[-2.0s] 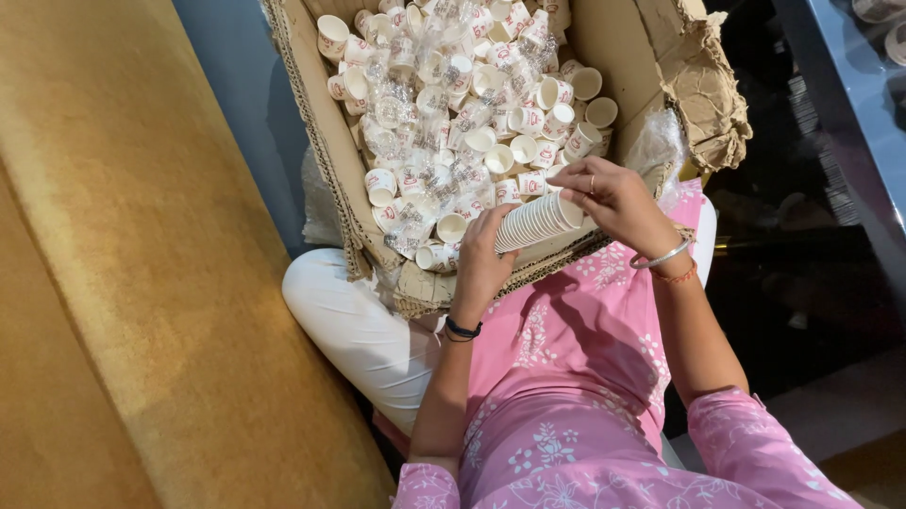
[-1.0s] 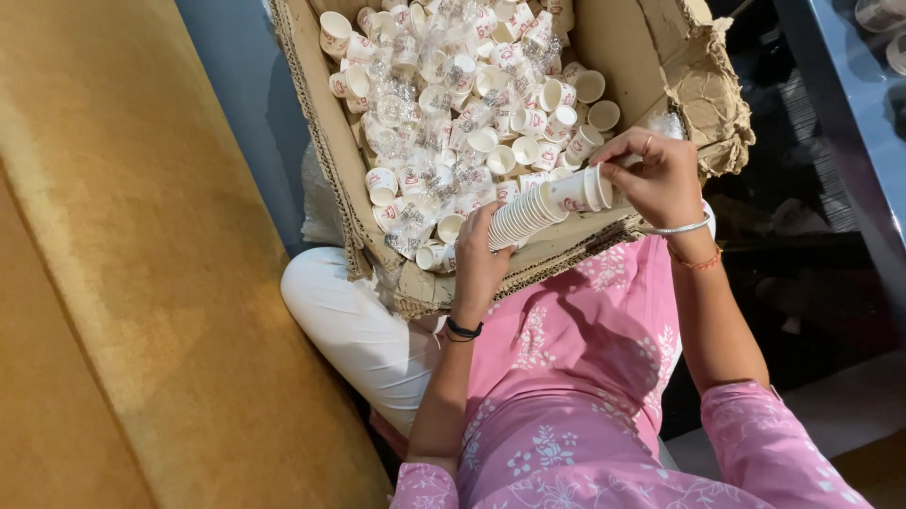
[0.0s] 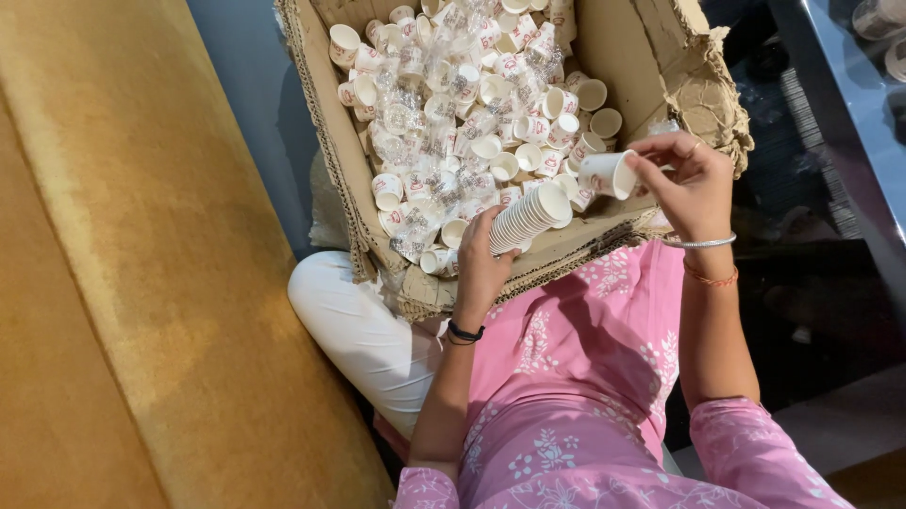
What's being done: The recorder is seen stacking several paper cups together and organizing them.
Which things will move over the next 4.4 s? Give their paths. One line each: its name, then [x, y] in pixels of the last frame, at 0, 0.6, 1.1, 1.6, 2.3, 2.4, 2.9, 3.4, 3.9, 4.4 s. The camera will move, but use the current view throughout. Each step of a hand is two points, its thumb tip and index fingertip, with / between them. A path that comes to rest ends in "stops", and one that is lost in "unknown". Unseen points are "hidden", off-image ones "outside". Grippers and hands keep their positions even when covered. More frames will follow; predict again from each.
tall stack of paper cups: [527, 218] [579, 229] [614, 212] [647, 193] [634, 192] [634, 191] [563, 218] [562, 213] [541, 204] [530, 202]
clear printed plastic sleeve: hidden hidden hidden [497, 108] [420, 122] [437, 98] [516, 123] [546, 152] [531, 180] [523, 192]
left hand: [519, 251]/[502, 205] [533, 233]/[557, 180] [561, 212]/[547, 79] [475, 109]/[480, 101] [447, 116]/[446, 113] [458, 131]/[456, 114] [505, 175]/[497, 171] [526, 234]/[522, 232] [551, 259]/[545, 253] [548, 256]/[542, 256]
right hand: [623, 165]/[626, 155] [640, 257]/[578, 197] [667, 210]/[622, 181] [692, 198]/[664, 164] [681, 196]/[655, 166] [681, 193]/[654, 162] [593, 228]/[571, 189] [572, 240]/[582, 189] [548, 236]/[583, 184] [558, 227]/[575, 221]

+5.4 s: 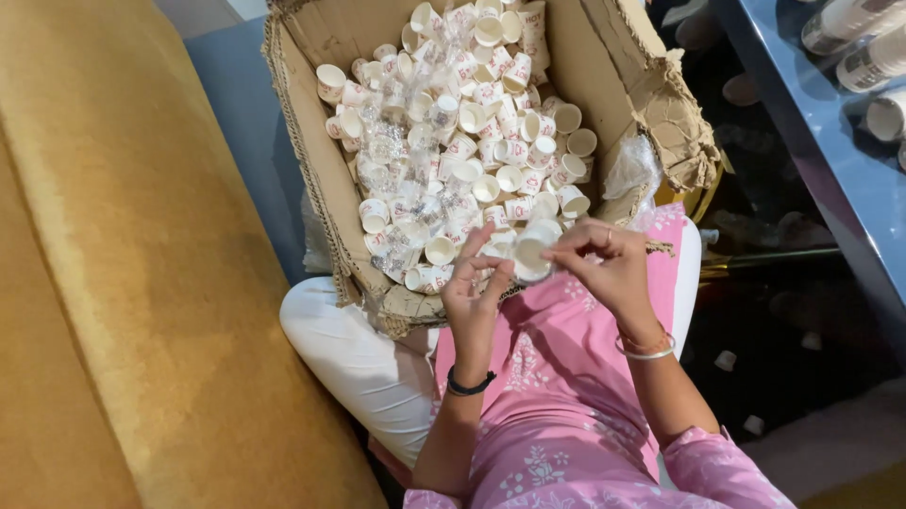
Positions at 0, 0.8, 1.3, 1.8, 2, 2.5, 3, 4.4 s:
tall stack of paper cups: [535, 247] [591, 241] outside outside outside hidden hidden hidden
clear printed plastic sleeve: [535, 245] [585, 241] outside outside outside hidden hidden hidden
left hand: [510, 268]/[509, 267] [563, 346]/[554, 326] [558, 301]/[560, 284] [489, 250]/[494, 237] [479, 237]/[484, 225] [462, 279]/[472, 259] [361, 257]/[373, 240] [496, 233]/[469, 188]
right hand: [558, 265]/[565, 263] [655, 254]/[649, 250] outside outside outside [714, 331]/[706, 294] [736, 218]/[716, 206] [532, 198]/[533, 182]

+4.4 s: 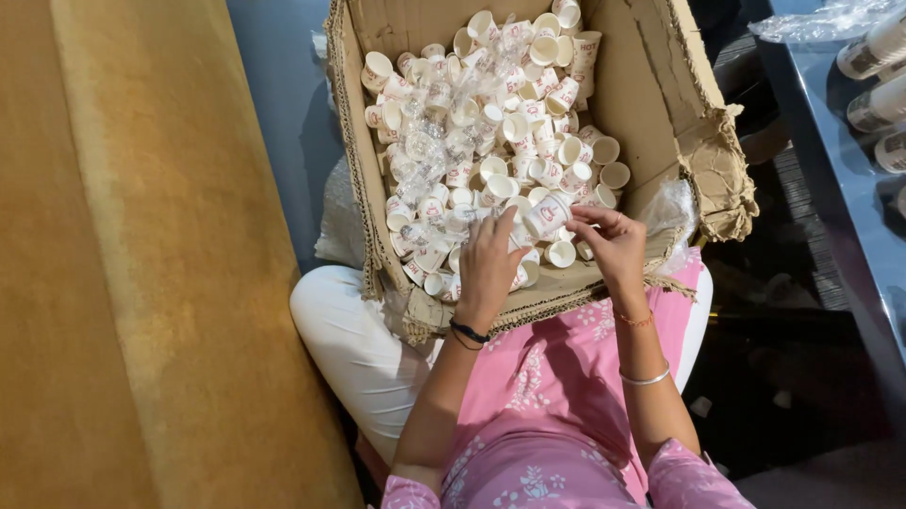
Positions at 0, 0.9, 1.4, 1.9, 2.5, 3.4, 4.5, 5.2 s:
short stack of paper cups: [512, 232] [494, 266] [480, 260] [484, 268] [478, 255] [493, 262] [525, 271] [515, 269]
few nested paper cups: hidden hidden hidden hidden hidden [530, 216] [555, 259] hidden
left hand: [528, 252]/[510, 203] [528, 270]/[500, 226] [499, 254]/[473, 246] [499, 268]/[481, 239] [492, 257]/[474, 240] [510, 266]/[495, 229] [547, 288]/[538, 238] [541, 282]/[518, 237]
right hand: [569, 223]/[572, 207] [548, 255]/[546, 242] [513, 299]/[506, 276] [529, 254]/[530, 248] [516, 256]/[509, 254] [550, 214]/[546, 207] [569, 244]/[562, 239] [573, 233]/[570, 228]

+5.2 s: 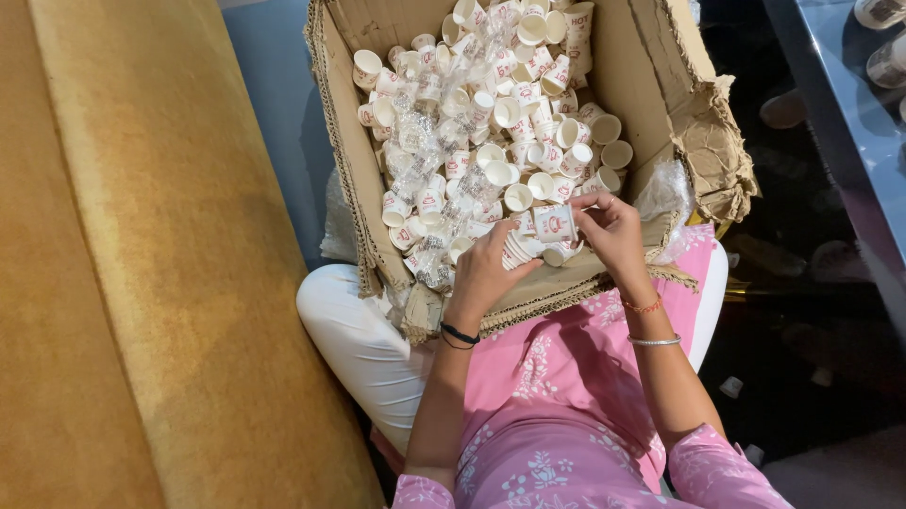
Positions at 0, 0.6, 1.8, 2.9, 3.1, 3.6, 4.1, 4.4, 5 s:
white paper cup with red print: hidden hidden hidden hidden hidden hidden hidden [565, 153] [539, 200]
left hand: [540, 263]/[515, 219] [543, 270]/[519, 238] [534, 265]/[514, 219] [535, 255]/[515, 219] [539, 256]/[510, 215] [541, 260]/[520, 234] [532, 268]/[521, 236] [534, 255]/[515, 226] [532, 254]/[520, 232]
right hand: [572, 213]/[569, 208] [555, 166]/[550, 151] [556, 240]/[550, 228] [555, 238]/[559, 218] [560, 237]/[556, 225] [554, 237]/[545, 211] [582, 167]/[576, 149] [565, 174]/[565, 148] [532, 226]/[534, 216]

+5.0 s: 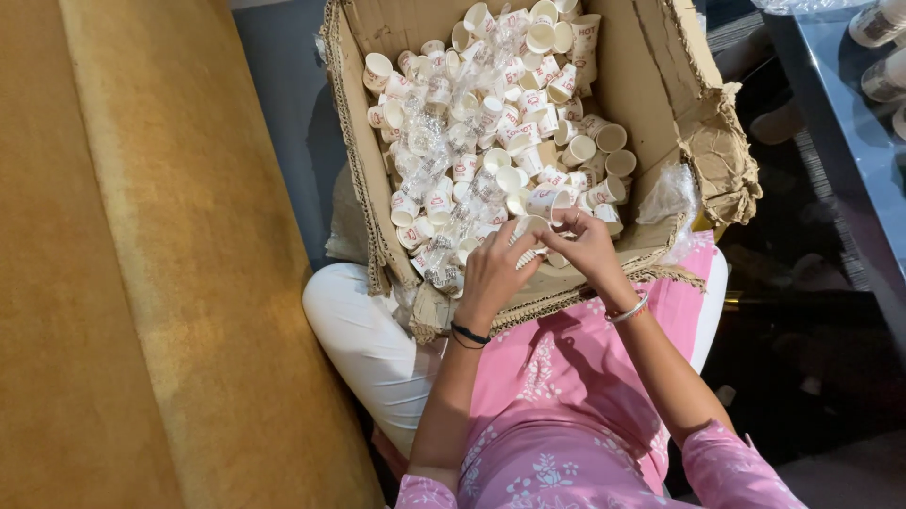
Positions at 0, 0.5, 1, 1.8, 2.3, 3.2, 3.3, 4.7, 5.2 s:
short stack of paper cups: [524, 247] [523, 256] [528, 252] [525, 254] [523, 260] [506, 242] [512, 251] [529, 259] [527, 256]
white paper cup with red print: hidden hidden hidden hidden hidden [545, 172] [535, 213] hidden [547, 238]
left hand: [542, 258]/[531, 236] [552, 259]/[525, 221] [555, 265]/[525, 235] [549, 257]/[525, 238] [543, 272]/[527, 248] [530, 240]/[507, 218] [536, 241]/[518, 219] [552, 271]/[539, 220] [546, 264]/[536, 224]
right hand: [542, 231]/[543, 221] [558, 224]/[552, 225] [549, 232]/[554, 225] [555, 189]/[568, 150] [586, 194]/[583, 146] [547, 199]/[555, 168] [539, 226]/[529, 187] [546, 229]/[553, 223] [545, 236]/[563, 209]

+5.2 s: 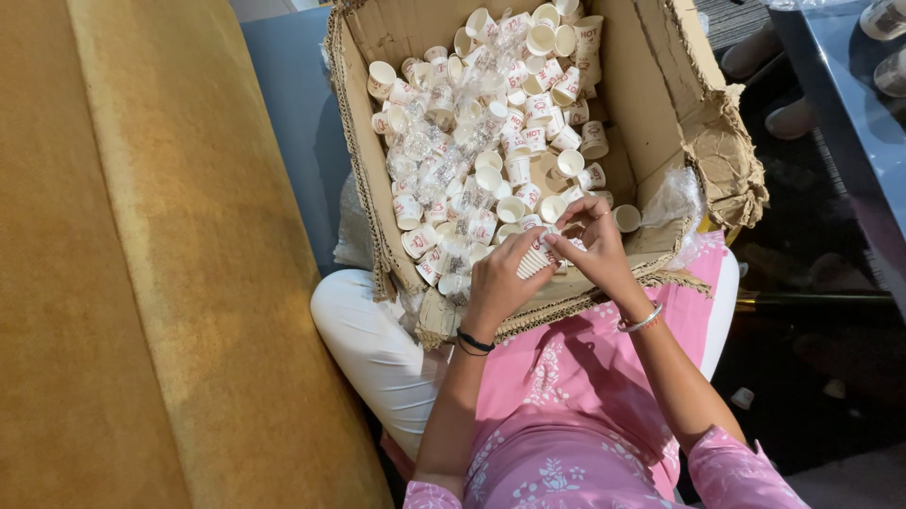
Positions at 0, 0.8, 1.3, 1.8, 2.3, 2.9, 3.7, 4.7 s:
short stack of paper cups: [532, 260] [533, 254] [529, 258] [525, 263] [512, 242] [504, 231] [522, 245] [519, 241]
left hand: [551, 268]/[541, 228] [555, 266]/[529, 221] [551, 267]/[535, 231] [538, 282]/[527, 248] [531, 247]/[506, 218] [521, 235]/[489, 201] [541, 251]/[520, 212] [536, 252]/[505, 211]
right hand: [549, 240]/[567, 212] [554, 240]/[562, 224] [549, 243]/[539, 213] [550, 266]/[517, 241] [535, 231]/[523, 197] [539, 234]/[520, 199] [529, 213]/[516, 179] [535, 226]/[503, 176]

